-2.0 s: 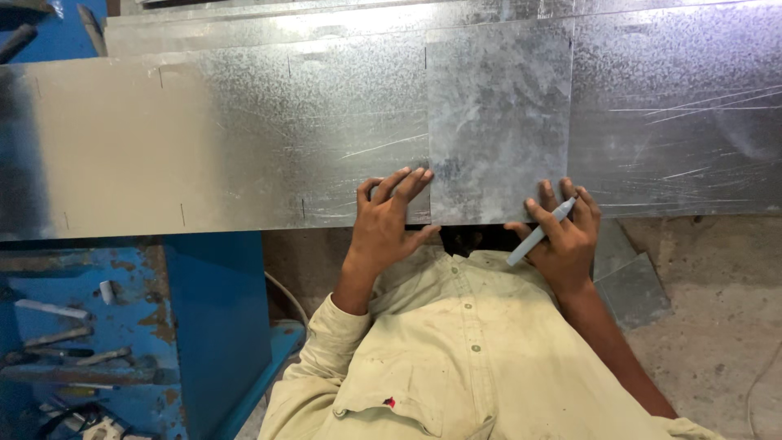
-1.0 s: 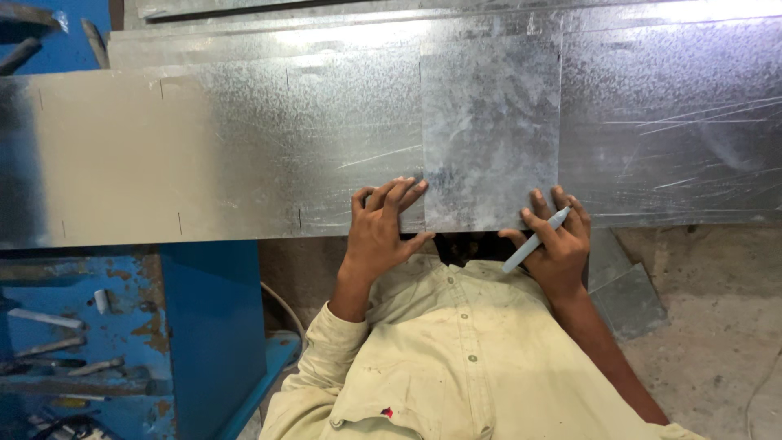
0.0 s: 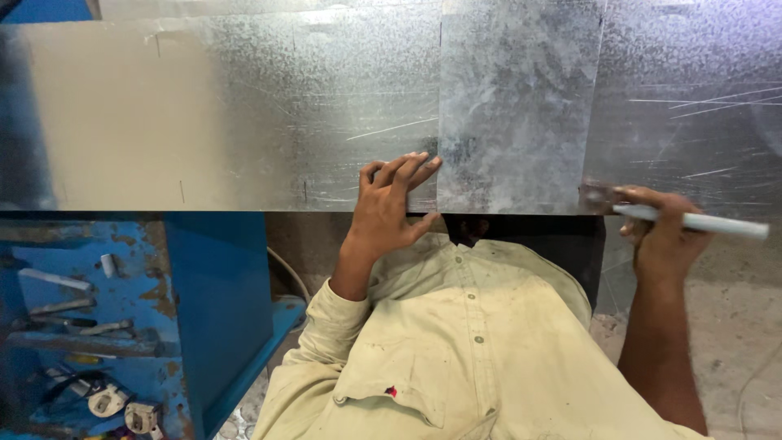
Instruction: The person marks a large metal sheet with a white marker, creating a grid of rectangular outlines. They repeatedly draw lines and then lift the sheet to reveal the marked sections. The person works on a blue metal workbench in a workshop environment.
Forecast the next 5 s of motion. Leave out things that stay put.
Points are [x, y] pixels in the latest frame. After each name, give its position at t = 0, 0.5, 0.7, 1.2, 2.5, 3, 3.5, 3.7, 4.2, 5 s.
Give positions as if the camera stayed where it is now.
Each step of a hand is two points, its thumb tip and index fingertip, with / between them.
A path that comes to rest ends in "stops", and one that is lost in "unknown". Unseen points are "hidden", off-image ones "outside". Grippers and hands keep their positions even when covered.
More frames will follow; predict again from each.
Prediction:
light grey marker pen: [690, 221] [651, 173] [681, 160] [628, 200] [588, 213] [588, 211] [588, 208] [588, 205] [605, 207] [600, 210]
left hand: [439, 215]/[432, 158] [436, 214]/[427, 157] [439, 213]/[433, 157] [434, 211]/[424, 155] [435, 209]/[429, 153] [435, 207]/[429, 152] [435, 206]/[430, 151] [435, 205]/[428, 149] [432, 203]/[433, 149] [429, 202]/[430, 148]
right hand: [669, 195]/[636, 200] [638, 197]/[638, 162] [656, 181]/[659, 164] [577, 190]/[610, 182] [545, 203]/[564, 200] [545, 203]/[564, 197] [545, 201]/[565, 194] [547, 202]/[566, 192] [572, 203]/[580, 194] [567, 197]/[571, 194]

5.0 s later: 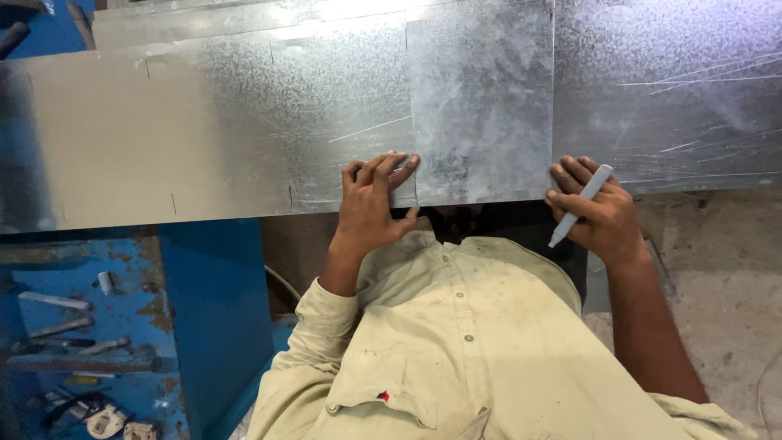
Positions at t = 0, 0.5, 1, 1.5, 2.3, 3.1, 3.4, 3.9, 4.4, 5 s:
light grey marker pen: [580, 205] [640, 162] [629, 32] [608, 42] [621, 41] [605, 50] [643, 85] [616, 198] [613, 196] [616, 204]
small rectangular metal template plate: [481, 108] [494, 116] [487, 125] [484, 124] [487, 116] [489, 118] [488, 119] [483, 115] stops
left hand: [415, 208]/[411, 156] [418, 206]/[397, 141] [486, 181]/[491, 100] [480, 171]/[496, 105] [487, 174]/[498, 100] [487, 170]/[500, 97] [489, 173]/[501, 97] [489, 174]/[498, 95] stops
right hand: [549, 195]/[551, 192] [596, 176]/[646, 121] [585, 24]/[596, 27] [569, 40]/[574, 29] [576, 37]/[580, 30] [570, 55]/[570, 41] [597, 79]/[604, 66] [582, 188]/[591, 179] [578, 186]/[586, 177] [581, 194]/[587, 185]

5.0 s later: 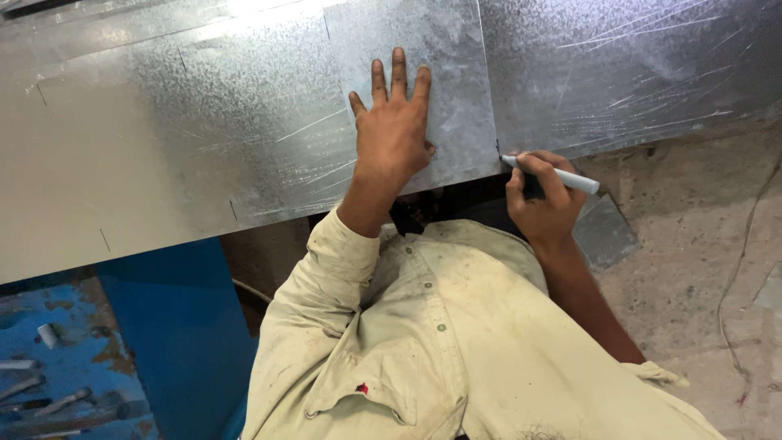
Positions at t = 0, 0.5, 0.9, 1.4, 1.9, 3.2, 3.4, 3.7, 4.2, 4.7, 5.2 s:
light grey marker pen: [551, 172] [546, 161] [538, 178] [624, 159] [583, 180] [458, 178] [473, 177] [488, 171] [477, 174] [478, 171] [507, 168]
small rectangular metal template plate: [413, 90] [412, 89] [413, 89] [420, 86] [432, 101] [268, 123] [342, 108] [422, 86] [414, 84] [417, 83] [419, 79]
long galvanized metal sheet with marks: [323, 115] [323, 115] [323, 115] [323, 115] [280, 115] [298, 110] stops
left hand: [430, 153]/[422, 66] [429, 152]/[424, 66] [430, 152]/[424, 65] [423, 149]/[417, 94] [300, 209]/[311, 212] [261, 119]/[196, 121] [332, 128]/[276, 111] [366, 191]/[337, 141] [367, 208]/[339, 142] stops
right hand: [517, 166]/[521, 157] [513, 154]/[517, 144] [510, 168]/[511, 156] [560, 150]/[607, 139] [576, 182]/[589, 170] [433, 186]/[435, 168] [440, 191]/[446, 160] [453, 192]/[457, 152] [443, 188]/[450, 156] [442, 183]/[452, 152] [469, 179]/[482, 149]

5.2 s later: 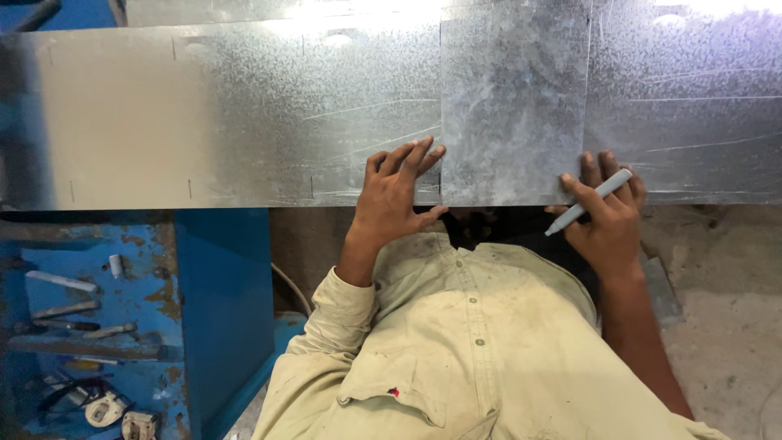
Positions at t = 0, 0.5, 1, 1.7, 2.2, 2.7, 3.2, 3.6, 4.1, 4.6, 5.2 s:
light grey marker pen: [589, 202] [581, 211] [584, 209] [592, 206] [591, 217] [587, 221] [589, 219] [590, 217] [654, 188] [654, 185] [627, 65]
small rectangular metal template plate: [513, 105] [512, 114] [514, 110] [508, 111] [498, 114] [499, 112] [504, 114] [504, 113] [509, 109] [506, 114] [498, 126]
left hand: [445, 211]/[434, 144] [441, 213]/[430, 145] [442, 212]/[434, 148] [436, 212]/[433, 147] [434, 212]/[429, 149] [431, 212]/[425, 150] [429, 214]/[428, 150] [430, 213]/[427, 150] [415, 184]/[391, 118] [502, 168]/[502, 116] [549, 174]/[537, 121]
right hand: [546, 206]/[566, 179] [544, 212]/[558, 190] [546, 208]/[561, 187] [554, 211]/[567, 186] [560, 215]/[566, 197] [559, 215]/[562, 207] [561, 213]/[566, 205] [561, 211]/[569, 205] [606, 209]/[636, 165] [619, 184]/[636, 169] [590, 60]/[604, 53]

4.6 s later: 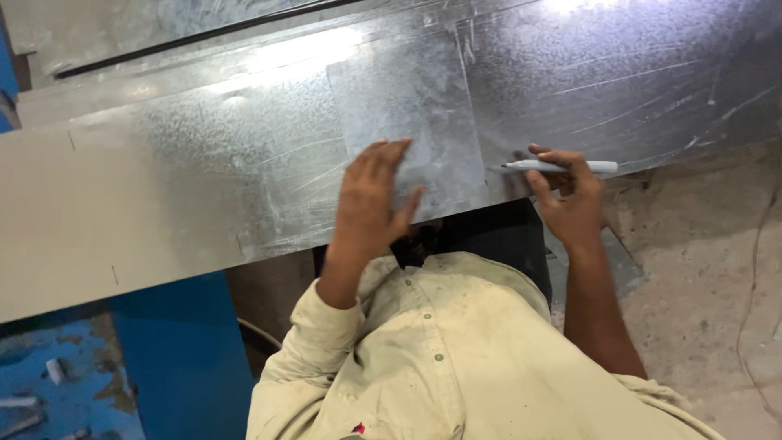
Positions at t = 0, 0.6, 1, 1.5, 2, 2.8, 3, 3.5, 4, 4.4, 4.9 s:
light grey marker pen: [561, 166] [511, 62] [503, 62] [508, 74] [537, 190] [531, 218] [536, 214] [597, 197] [542, 197] [479, 226] [453, 217]
small rectangular metal template plate: [407, 131] [413, 138] [414, 137] [413, 137] [409, 134] [409, 137] [408, 136] [415, 137] [415, 137] [415, 137] [292, 133]
long galvanized metal sheet with marks: [320, 159] [320, 159] [320, 159] [320, 159] [320, 159] [320, 159] [320, 159] [304, 156] [265, 158] [363, 155] [264, 168]
left hand: [417, 182]/[402, 135] [469, 174]/[445, 127] [468, 172]/[444, 126] [469, 171]/[445, 125] [465, 166]/[445, 122] [464, 165]/[444, 122] [461, 170]/[449, 131] [336, 241]/[345, 248] [285, 241]/[304, 249] [230, 297]/[247, 301] [294, 137]/[238, 120]
right hand: [532, 171]/[543, 155] [477, 62]/[488, 54] [472, 62]/[478, 55] [480, 75]/[486, 69] [506, 185]/[518, 176] [501, 209]/[507, 201] [505, 207]/[520, 196] [586, 199]/[590, 182] [521, 190]/[533, 188] [450, 227]/[465, 217] [424, 225]/[436, 208]

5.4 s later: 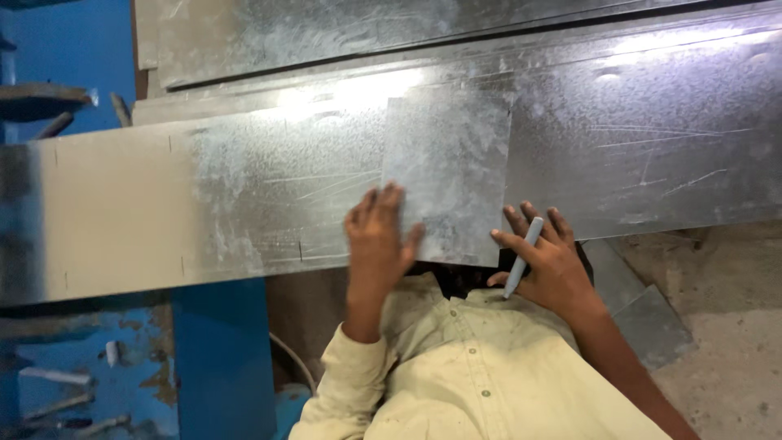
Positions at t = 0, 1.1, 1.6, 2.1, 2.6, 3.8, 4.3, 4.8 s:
light grey marker pen: [523, 257] [544, 268] [540, 271] [541, 266] [543, 265] [558, 264] stops
small rectangular metal template plate: [445, 180] [473, 165] [461, 183] [468, 169] [471, 161] [471, 160] [458, 169] [463, 160]
left hand: [418, 223]/[397, 191] [407, 269]/[388, 197] [411, 272]/[388, 202] [410, 262]/[389, 194] [411, 261]/[387, 193] [409, 263]/[389, 195] [406, 263]/[393, 199] [401, 259]/[385, 196]
right hand: [489, 278]/[496, 233] [519, 252]/[529, 252] [523, 253]/[528, 251] [525, 242]/[528, 244] [527, 241]/[528, 244] [530, 248]/[536, 242] [528, 252]/[533, 246] [526, 242]/[530, 241]

